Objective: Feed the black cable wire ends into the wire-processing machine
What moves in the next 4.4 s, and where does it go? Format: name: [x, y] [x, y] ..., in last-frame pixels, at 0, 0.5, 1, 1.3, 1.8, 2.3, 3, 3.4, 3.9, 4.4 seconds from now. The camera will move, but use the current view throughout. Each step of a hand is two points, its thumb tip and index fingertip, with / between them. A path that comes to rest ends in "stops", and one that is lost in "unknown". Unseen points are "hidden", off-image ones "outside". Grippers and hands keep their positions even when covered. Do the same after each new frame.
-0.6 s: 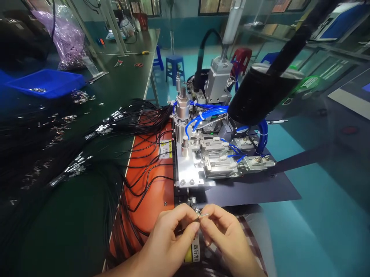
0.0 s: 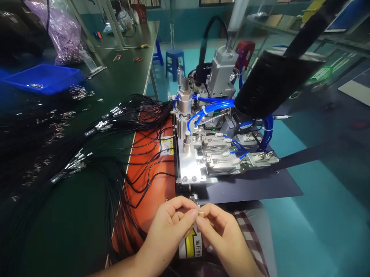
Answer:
black cable with colored wire ends: [197, 211] [197, 209] [198, 210] [199, 213] [203, 224] [205, 229] [204, 225] [200, 219] [197, 211] [199, 213]
left hand: [204, 208]/[199, 215] [202, 208]/[198, 209] [203, 209]/[199, 211] [205, 213]/[197, 210] [206, 224]/[202, 218] [208, 230]/[204, 222] [206, 227]/[201, 219] [204, 221]/[198, 214] [198, 213]/[198, 208] [203, 214]/[199, 216]
right hand: [194, 214]/[199, 226] [204, 210]/[203, 216] [202, 206]/[205, 217] [204, 206]/[205, 217] [210, 218]/[209, 229] [208, 221]/[207, 230] [209, 223]/[210, 233] [203, 215]/[203, 220] [199, 213]/[199, 217] [200, 210]/[204, 221]

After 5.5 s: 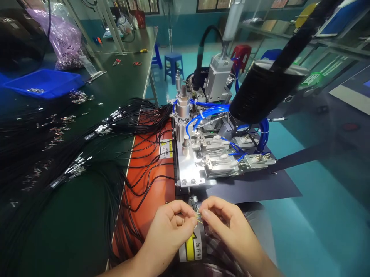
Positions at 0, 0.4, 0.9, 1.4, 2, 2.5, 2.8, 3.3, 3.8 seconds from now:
black cable with colored wire ends: [197, 218] [197, 216] [197, 215] [198, 216] [204, 233] [198, 222] [199, 218] [197, 216] [198, 215]
left hand: [207, 217]/[195, 222] [203, 215]/[194, 220] [201, 213]/[195, 218] [204, 216]/[197, 220] [208, 233]/[198, 233] [206, 221]/[196, 223] [206, 217]/[196, 221] [204, 215]/[196, 218] [204, 214]/[194, 220]
right hand: [200, 210]/[201, 219] [199, 214]/[203, 223] [201, 214]/[201, 224] [201, 213]/[204, 222] [203, 223]/[207, 231] [202, 214]/[206, 224] [204, 214]/[205, 225] [198, 216]/[199, 222] [199, 215]/[200, 219]

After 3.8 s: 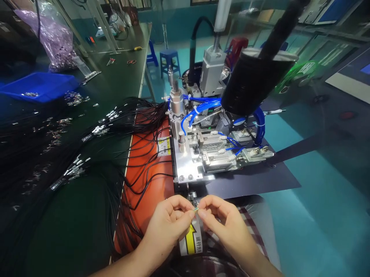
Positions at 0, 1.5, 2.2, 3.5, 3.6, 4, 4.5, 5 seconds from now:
black cable with colored wire ends: [195, 210] [194, 209] [195, 210] [194, 194] stops
left hand: [201, 209]/[192, 215] [195, 205]/[190, 212] [198, 208]/[194, 217] [175, 204]/[192, 194] stops
right hand: [197, 210]/[199, 214] [194, 207]/[198, 213] [197, 206]/[198, 216] [195, 189]/[200, 198] stops

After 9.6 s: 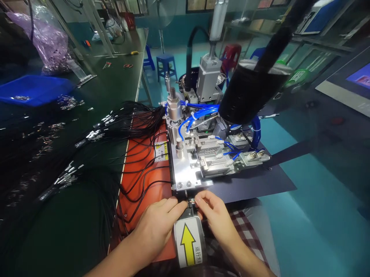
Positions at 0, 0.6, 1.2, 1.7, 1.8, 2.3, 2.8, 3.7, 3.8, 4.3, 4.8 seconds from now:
black cable with colored wire ends: [190, 202] [191, 203] [191, 205] [161, 209] [161, 209] hidden hidden hidden hidden hidden hidden
black cable with colored wire ends: hidden hidden hidden hidden hidden [161, 269] [187, 230] [204, 227] [202, 226] [198, 225] [197, 221]
left hand: [174, 213]/[188, 206] [179, 219]/[191, 206] [178, 218]/[190, 207] [155, 234]/[167, 209] [154, 238]/[167, 211] [154, 206]/[167, 190] [172, 243]/[182, 241] [205, 233]/[202, 238] [207, 231]/[204, 235] [205, 226]/[196, 231] [199, 211]/[194, 222]
right hand: [194, 194]/[197, 204] [194, 195]/[197, 205] [195, 198]/[196, 208] [196, 198]/[197, 207] [206, 197]/[202, 203] [220, 217]/[221, 227] [215, 237]/[212, 219] [221, 225]/[217, 231] [216, 227]/[214, 233] [200, 226]/[204, 234] [196, 225]/[202, 236]

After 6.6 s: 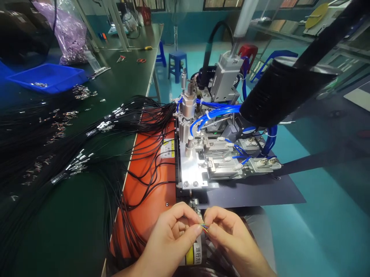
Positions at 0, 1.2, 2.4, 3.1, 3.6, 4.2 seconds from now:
black cable with colored wire ends: [203, 225] [199, 224] [198, 221] [197, 201] stops
left hand: [208, 225]/[201, 227] [204, 218]/[195, 228] [206, 223]/[197, 231] [185, 209]/[199, 203] [183, 210]/[197, 200] [184, 211]/[196, 201]
right hand: [206, 225]/[207, 229] [201, 223]/[206, 233] [201, 219]/[201, 226] [201, 196]/[204, 206] stops

